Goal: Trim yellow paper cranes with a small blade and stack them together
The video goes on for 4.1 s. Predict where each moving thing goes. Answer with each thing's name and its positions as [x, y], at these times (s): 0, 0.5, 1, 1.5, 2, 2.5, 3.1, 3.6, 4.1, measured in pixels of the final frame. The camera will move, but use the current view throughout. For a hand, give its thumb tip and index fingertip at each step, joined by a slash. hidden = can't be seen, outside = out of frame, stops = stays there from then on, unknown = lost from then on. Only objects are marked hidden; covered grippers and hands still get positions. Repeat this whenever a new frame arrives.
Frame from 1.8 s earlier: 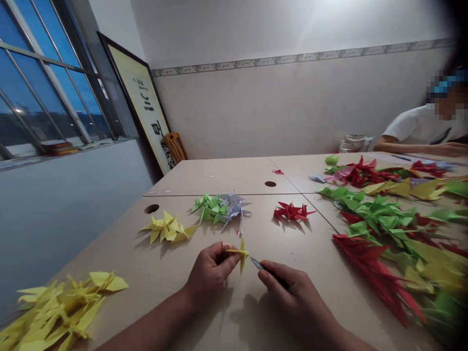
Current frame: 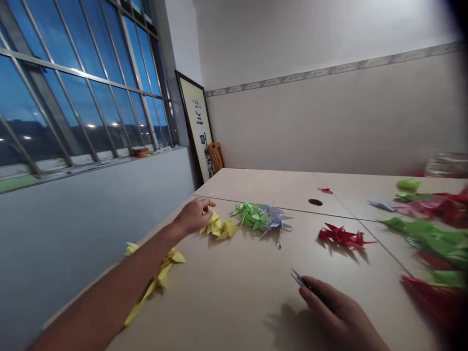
yellow paper crane: hidden hidden [179, 241] [271, 251] [282, 265] [286, 264] [285, 263] hidden hidden
left hand: [212, 213]/[216, 206] [176, 252]/[184, 248] [176, 234]/[187, 231] [268, 257]/[264, 240] [285, 267]/[279, 250] [281, 259]/[274, 252] [279, 255]/[274, 251] [218, 211]/[222, 203] [208, 256]/[207, 251]
right hand: [302, 288]/[294, 280] [303, 289]/[294, 282] [301, 290]/[293, 284] [305, 283]/[295, 285] [303, 277]/[301, 295] [301, 286]/[298, 297] [299, 288]/[293, 293] [298, 290]/[296, 300] [301, 291]/[302, 302]

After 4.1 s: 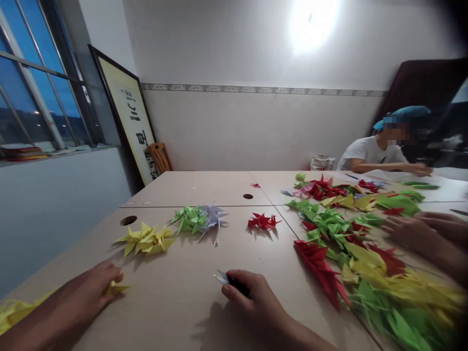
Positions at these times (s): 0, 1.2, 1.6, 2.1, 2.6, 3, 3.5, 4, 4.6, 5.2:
yellow paper crane: [115, 289] [212, 264] [211, 264] [214, 272] [197, 243] hidden hidden hidden hidden hidden
yellow paper crane: hidden hidden hidden hidden hidden hidden hidden [62, 292] [208, 266] [214, 273]
left hand: [127, 288]/[128, 282] [219, 270]/[214, 256] [217, 274]/[211, 256] [206, 281]/[218, 255] [197, 253]/[198, 230] [151, 227]/[152, 214] [35, 311]/[63, 294] [58, 300]/[66, 301] [211, 270]/[215, 263] [217, 276]/[221, 272]
right hand: [227, 288]/[228, 298] [227, 279]/[226, 293] [226, 281]/[224, 295] [226, 282]/[224, 294] [227, 280]/[222, 281] [227, 283]/[223, 280] [228, 291]/[227, 280] [227, 286]/[222, 285] [227, 287]/[225, 293] [225, 283]/[224, 296]

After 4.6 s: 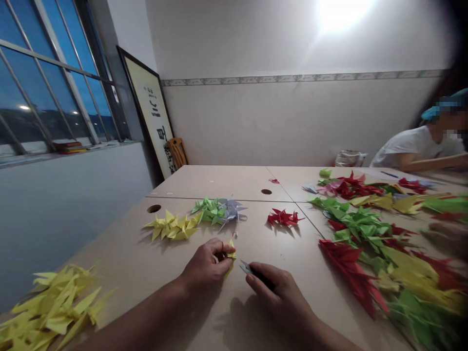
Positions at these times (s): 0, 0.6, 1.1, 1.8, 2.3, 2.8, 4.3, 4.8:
yellow paper crane: [230, 255] [236, 263] [231, 248] [237, 257] [231, 251] [184, 218] hidden hidden
left hand: [233, 260]/[236, 253] [240, 266]/[243, 263] [228, 247]/[225, 244] [234, 254]/[231, 254] [227, 243]/[226, 247] [184, 218]/[185, 212] unknown

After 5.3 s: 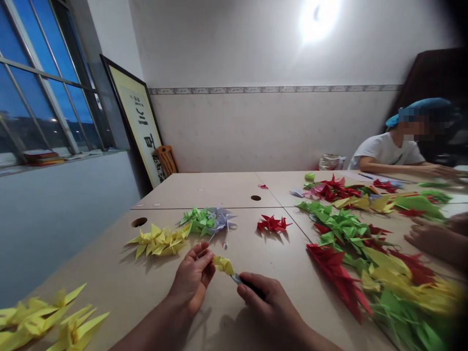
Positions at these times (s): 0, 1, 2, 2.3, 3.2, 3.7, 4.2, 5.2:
small thread snips: [241, 281] [243, 278] [242, 286] [239, 288] [241, 288] [239, 290] [241, 286] [243, 277]
yellow paper crane: [223, 264] [223, 263] [224, 265] [170, 234] hidden hidden hidden hidden
yellow paper crane: hidden hidden hidden hidden [95, 320] [66, 305] [214, 256] [220, 263]
left hand: [211, 253]/[206, 243] [206, 257]/[202, 247] [207, 259]/[200, 252] [169, 226]/[164, 222] [105, 308]/[91, 316] [100, 294]/[100, 288] [214, 262]/[208, 251] [209, 256]/[205, 249]
right hand: [239, 287]/[237, 298] [240, 280]/[239, 293] [240, 294]/[235, 292] [236, 294]/[234, 298] [238, 297]/[239, 306] [236, 298]/[237, 306] [239, 291]/[239, 300] [243, 281]/[241, 295]

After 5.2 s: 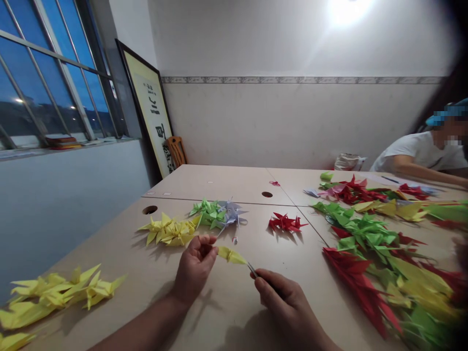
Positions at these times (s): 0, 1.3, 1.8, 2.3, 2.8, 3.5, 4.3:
small thread snips: [255, 273] [251, 282] [249, 283] [251, 286] [251, 286] [247, 285] [244, 298]
yellow paper crane: [230, 255] [174, 221] hidden hidden hidden hidden hidden
yellow paper crane: [101, 290] [101, 290] [101, 290] [95, 299] [198, 270] [231, 275] [231, 281]
left hand: [219, 248]/[215, 241] [169, 214]/[171, 208] [149, 218]/[151, 209] [91, 303]/[106, 299] [196, 271]/[192, 272] [231, 273]/[225, 274] [226, 285]/[229, 284]
right hand: [256, 278]/[251, 290] [249, 287]/[246, 295] [249, 289]/[243, 287] [249, 294]/[243, 292] [247, 295]/[244, 299] [247, 291]/[247, 305] [243, 303]/[246, 318]

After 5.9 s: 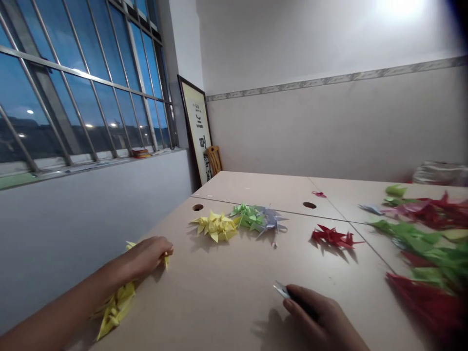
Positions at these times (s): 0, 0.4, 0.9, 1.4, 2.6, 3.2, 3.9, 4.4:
small thread snips: [287, 294] [290, 285] [286, 289] [289, 289] [284, 289] [287, 295] [289, 290] [290, 276]
yellow paper crane: hidden [266, 276] [273, 282] [259, 255] [217, 204] hidden hidden hidden
yellow paper crane: hidden hidden hidden hidden hidden hidden [234, 246] [272, 260]
right hand: [286, 301]/[279, 300] [289, 293]/[290, 303] [288, 293]/[289, 308] [288, 294]/[286, 306] [285, 296]/[280, 303] [286, 306]/[280, 295] [288, 295]/[282, 300] [292, 281]/[288, 296]

